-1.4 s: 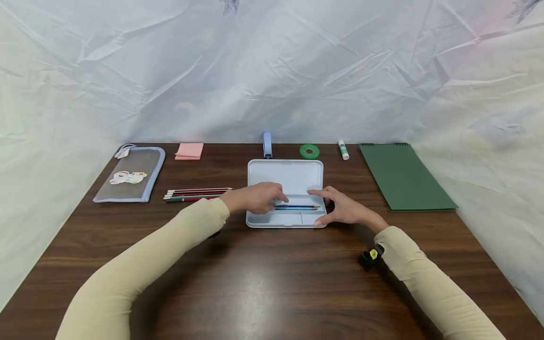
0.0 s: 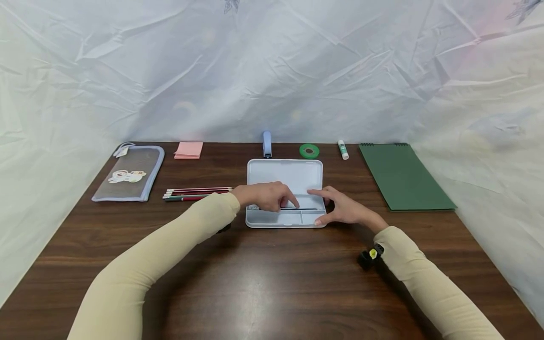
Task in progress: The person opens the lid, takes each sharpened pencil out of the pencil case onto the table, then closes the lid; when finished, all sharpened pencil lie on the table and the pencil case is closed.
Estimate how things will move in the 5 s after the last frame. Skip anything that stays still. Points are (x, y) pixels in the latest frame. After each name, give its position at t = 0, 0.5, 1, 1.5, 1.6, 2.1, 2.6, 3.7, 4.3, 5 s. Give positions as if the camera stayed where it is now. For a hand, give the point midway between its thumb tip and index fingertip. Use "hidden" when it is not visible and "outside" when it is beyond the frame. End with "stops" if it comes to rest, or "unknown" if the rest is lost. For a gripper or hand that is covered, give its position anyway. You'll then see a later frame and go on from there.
dark blue pencil: (284, 209) (283, 208) (277, 205) (244, 203) (235, 202) (209, 205) (206, 206) (200, 200) stops
left hand: (290, 208) (290, 210) (285, 205) (251, 202) (242, 202) (208, 205) (205, 206) (199, 198) (205, 191) (279, 207)

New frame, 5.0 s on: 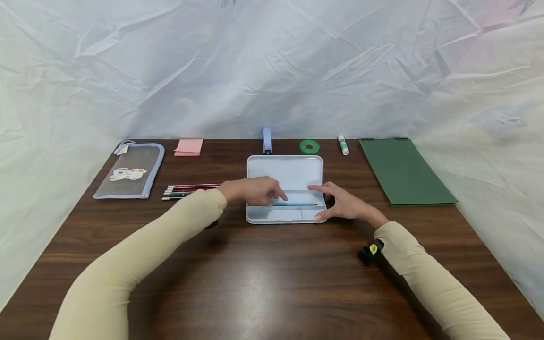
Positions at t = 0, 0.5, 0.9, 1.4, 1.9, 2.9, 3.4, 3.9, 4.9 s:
light blue pencil: (286, 204) (285, 204) (284, 204) (262, 197) (221, 200) (200, 203) stops
left hand: (280, 203) (287, 205) (287, 203) (263, 196) (221, 200) (199, 204) (196, 202) (200, 198) (240, 193)

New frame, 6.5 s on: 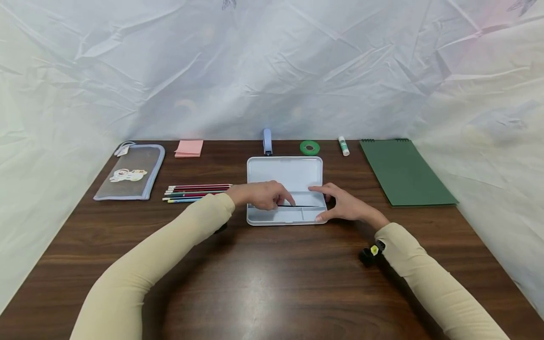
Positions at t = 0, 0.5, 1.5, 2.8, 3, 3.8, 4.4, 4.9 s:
gray and black pencil: (285, 206) (277, 201) (210, 207) (199, 205) stops
left hand: (286, 206) (272, 201) (201, 209) (192, 205) (192, 205) (195, 200) (222, 174) (271, 161)

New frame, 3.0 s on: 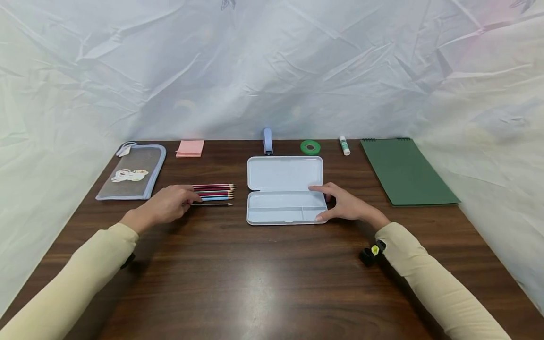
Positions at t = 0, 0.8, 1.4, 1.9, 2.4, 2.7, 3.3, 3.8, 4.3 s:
pale blue hinged pencil case: (286, 194) (286, 194) (286, 194) (286, 194) (287, 194) (288, 196) (288, 198) (289, 206) (287, 207)
left hand: (192, 205) (195, 200) (222, 173) (271, 160) (274, 167) (274, 176) (274, 183) (278, 209) (281, 225)
right hand: (316, 203) (316, 203) (315, 203) (315, 203) (316, 204) (315, 204) (330, 200) (314, 191) (301, 212)

